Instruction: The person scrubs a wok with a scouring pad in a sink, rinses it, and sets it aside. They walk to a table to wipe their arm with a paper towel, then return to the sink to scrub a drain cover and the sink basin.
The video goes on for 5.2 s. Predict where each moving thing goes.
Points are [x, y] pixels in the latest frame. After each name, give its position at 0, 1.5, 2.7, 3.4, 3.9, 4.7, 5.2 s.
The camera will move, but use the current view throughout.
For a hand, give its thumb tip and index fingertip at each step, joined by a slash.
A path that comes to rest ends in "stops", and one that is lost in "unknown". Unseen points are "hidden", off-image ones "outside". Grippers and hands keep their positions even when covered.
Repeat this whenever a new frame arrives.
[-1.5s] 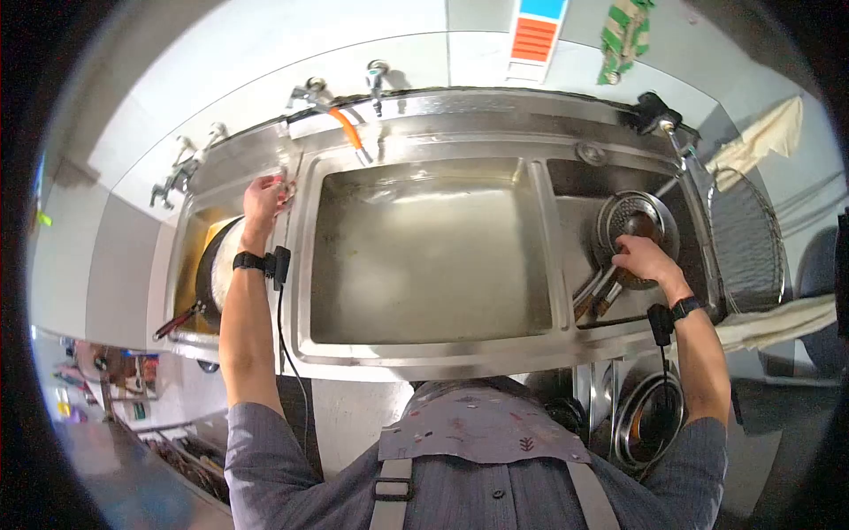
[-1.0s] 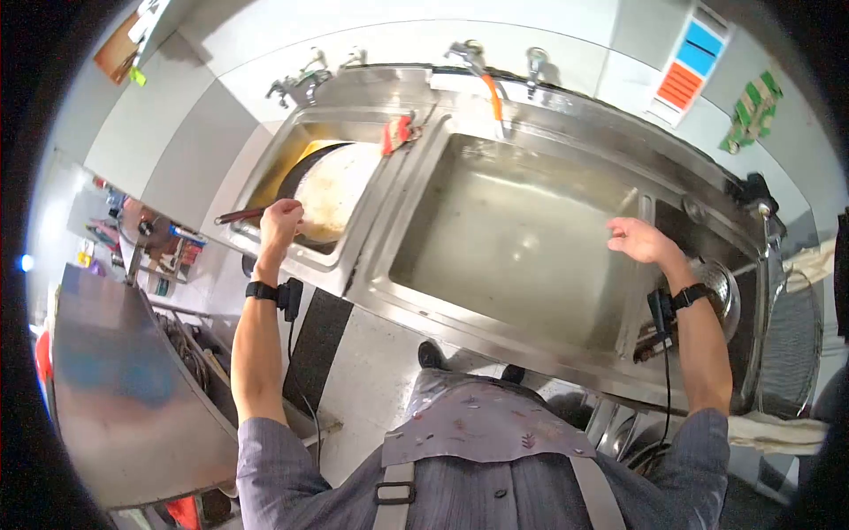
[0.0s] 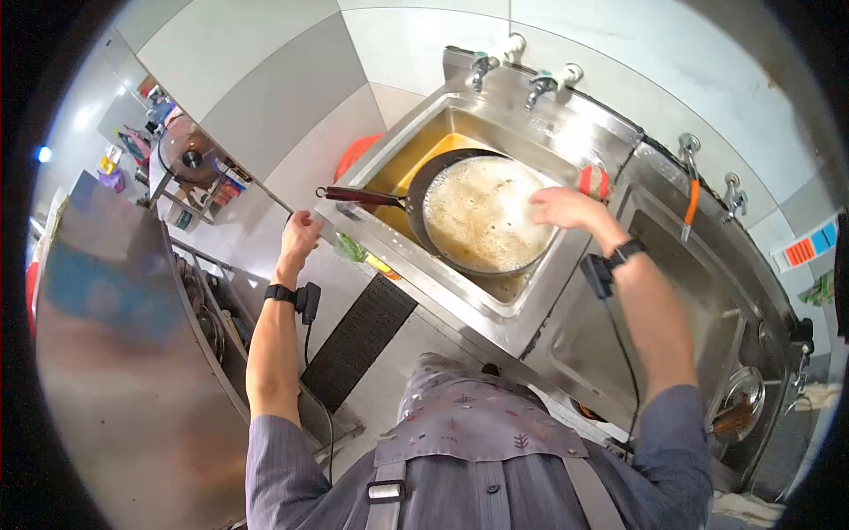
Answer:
black wok with dark red handle: [478, 212] [459, 189] [459, 191] [461, 187] [457, 188] [468, 194] [475, 208]
grey steel wool scouring pad: hidden [444, 157] [423, 202] [476, 162] [468, 191] [489, 256] [453, 204]
left hand: [323, 221]/[312, 216] [328, 152]/[332, 172] [323, 158]/[327, 175] [330, 155]/[334, 178] [327, 152]/[334, 173] [343, 151]/[356, 146] [408, 175]/[406, 174]
right hand: [534, 217]/[532, 200] [449, 165]/[456, 140] [421, 210]/[425, 196] [479, 169]/[486, 152] [459, 186]/[467, 184] [490, 260]/[502, 252] [444, 204]/[456, 206]

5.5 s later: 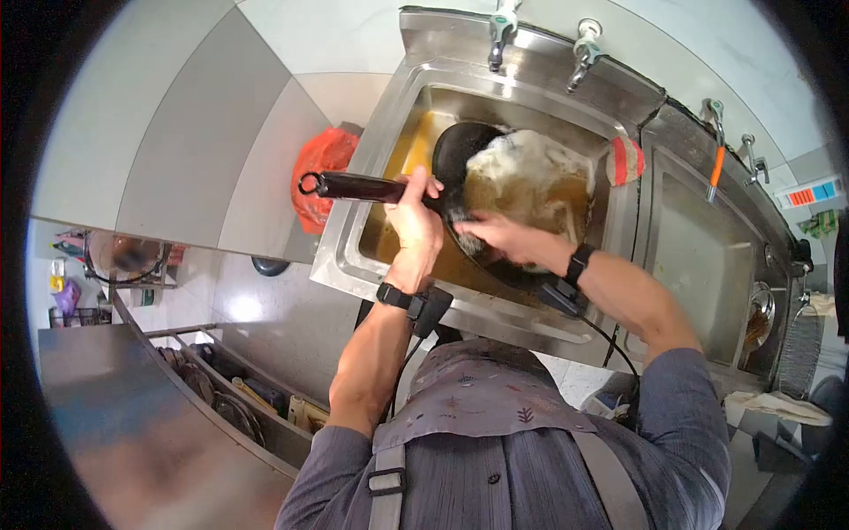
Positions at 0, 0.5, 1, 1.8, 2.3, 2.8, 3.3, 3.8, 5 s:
black wok with dark red handle: [494, 205] [496, 208] [471, 202] [441, 202] [444, 199] [445, 199] [469, 214] [500, 212] [444, 204]
grey steel wool scouring pad: [463, 229] [538, 246] [473, 153] [455, 169] [427, 239] [499, 207] [494, 254] hidden [418, 197]
left hand: [422, 168]/[418, 184] [381, 152]/[392, 178] [347, 177]/[370, 209] [334, 205]/[347, 227] [330, 206]/[348, 233] [325, 208]/[345, 232] [379, 187]/[381, 209] [360, 166]/[380, 160] [307, 128]/[356, 116]
right hand: [455, 227]/[455, 227] [535, 259]/[534, 241] [477, 166]/[484, 139] [476, 177]/[467, 164] [439, 256]/[435, 244] [511, 212]/[506, 197] [520, 272]/[521, 261] [511, 252]/[506, 247] [435, 221]/[436, 181]

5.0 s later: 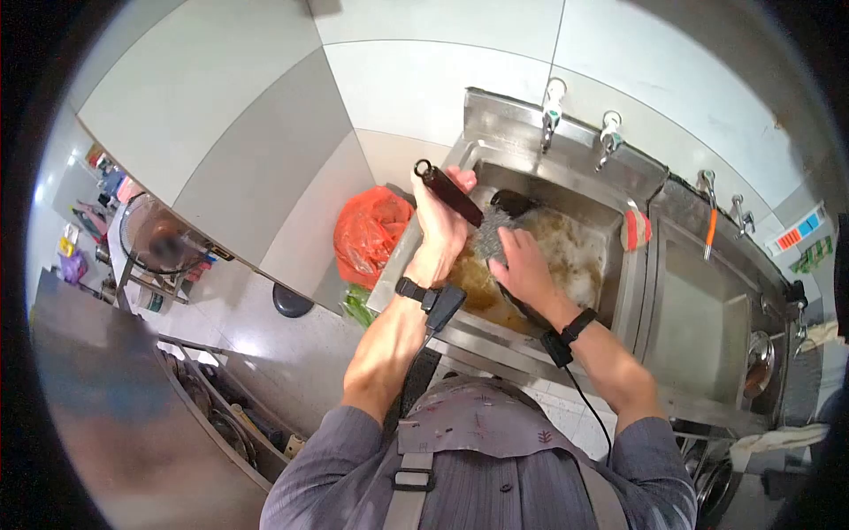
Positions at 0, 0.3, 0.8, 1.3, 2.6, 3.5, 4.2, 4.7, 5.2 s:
black wok with dark red handle: [509, 245] [522, 252] [520, 246] [530, 247] [591, 338] [742, 444] [737, 370] [733, 347] [726, 343]
grey steel wool scouring pad: [492, 237] [515, 297] [576, 316] [571, 314] [640, 309] stops
left hand: [414, 169]/[452, 169] [465, 158]/[463, 171] [480, 130]/[468, 146] [489, 138]/[471, 157] [454, 195]/[449, 234] unknown
right hand: [496, 262]/[502, 230] [525, 321]/[515, 293] [591, 327]/[590, 324] [585, 324]/[584, 317] [551, 378]/[558, 364] [685, 434]/[696, 428] [722, 403]/[727, 392] [716, 395]/[719, 385] [714, 378]/[716, 349]

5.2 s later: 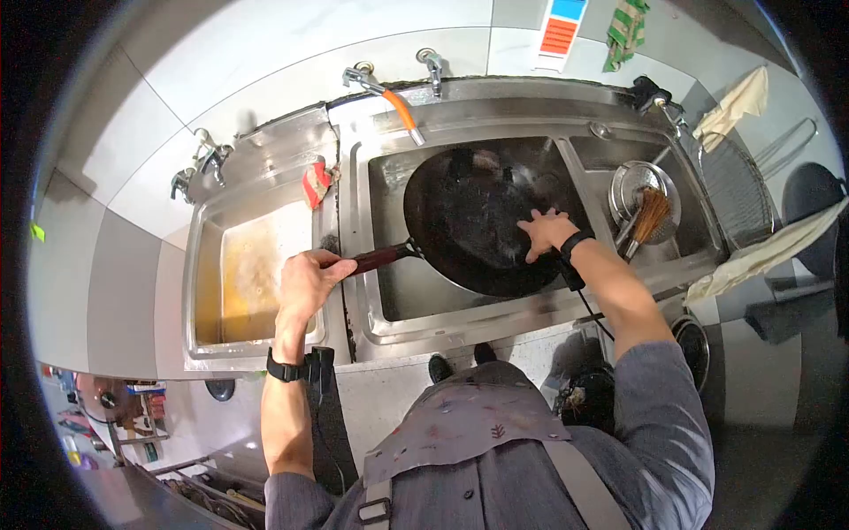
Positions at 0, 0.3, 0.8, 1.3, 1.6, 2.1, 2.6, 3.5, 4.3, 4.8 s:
black wok with dark red handle: [480, 220] [475, 220] [494, 216] [493, 222] [480, 228] [490, 218] [498, 218] [458, 214] [540, 113] [608, 136]
left hand: [351, 266]/[339, 266] [354, 258]/[339, 258] [389, 248]/[371, 248] [372, 270]/[352, 277] [373, 276]/[356, 289] [398, 292]/[376, 293] [401, 291]/[397, 280] [349, 269]/[351, 262] [395, 226]/[395, 217] [487, 204]/[478, 197]
right hand: [530, 263]/[521, 225] [524, 270]/[505, 234] [542, 264]/[524, 239] [536, 244]/[527, 226] [501, 202]/[506, 202] [430, 266]/[434, 255] [526, 232]/[530, 229] [521, 181]/[521, 181] [644, 76]/[640, 77] [699, 86]/[698, 88]

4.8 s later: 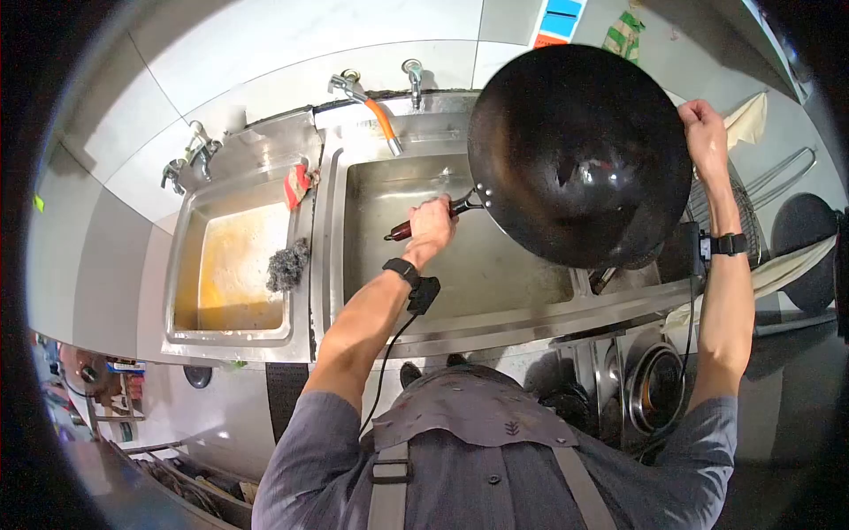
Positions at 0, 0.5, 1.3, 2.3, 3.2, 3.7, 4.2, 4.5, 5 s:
black wok with dark red handle: [580, 156] [542, 209] [526, 218] [516, 184] [471, 152] [435, 207] [434, 221] [438, 229] [455, 238]
left hand: [454, 219]/[447, 210] [424, 261]/[419, 252] [419, 261]/[417, 255] [347, 152]/[351, 147] [282, 87]/[302, 59] [247, 177]/[256, 167] [248, 284]/[253, 273] [293, 340]/[294, 330] [412, 405]/[401, 403]
right hand: [683, 107]/[682, 109] [614, 145]/[620, 147] [596, 153]/[602, 153] [602, 172]/[606, 177] [498, 202]/[503, 189] [510, 216]/[515, 226] [534, 173]/[547, 176] [529, 151]/[543, 150] [551, 147]/[549, 137]

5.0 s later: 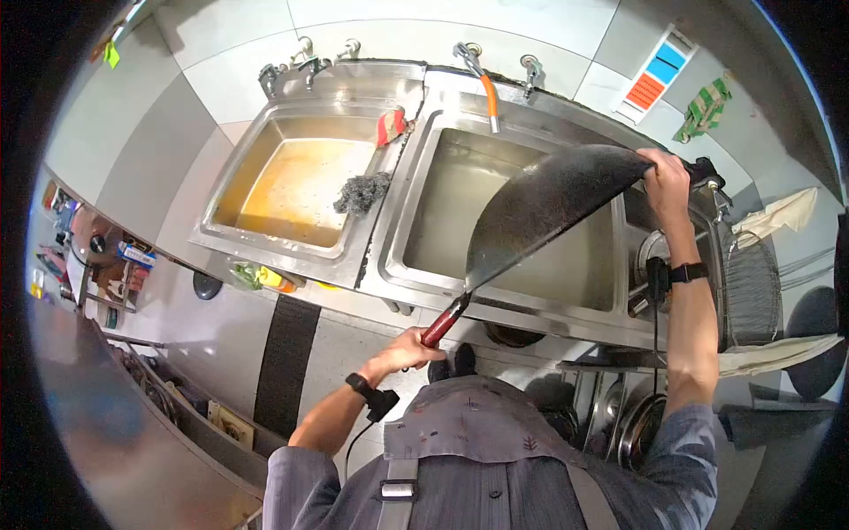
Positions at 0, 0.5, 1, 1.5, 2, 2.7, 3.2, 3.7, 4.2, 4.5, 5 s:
black wok with dark red handle: [547, 209] [619, 280] [708, 223] [723, 291] [727, 310] [713, 289] [674, 279] [673, 279] [664, 282] [639, 300] [639, 300]
left hand: [442, 360]/[432, 355] [470, 356]/[463, 348] [597, 369]/[593, 362] [541, 386]/[530, 377] [371, 409]/[363, 406] [434, 385]/[427, 379] [413, 264]/[481, 256] [392, 291]/[479, 265] [304, 378]/[366, 333] [203, 480]/[189, 480] [243, 408]/[237, 395]
right hand: [643, 162]/[643, 154] [694, 242]/[691, 220] [610, 321]/[602, 312] [672, 359]/[675, 362] [694, 389]/[697, 393] [693, 375]/[696, 382] [675, 334]/[679, 341] [668, 332]/[670, 339] [666, 329]/[678, 331] [676, 303]/[679, 309] [457, 296]/[447, 274]

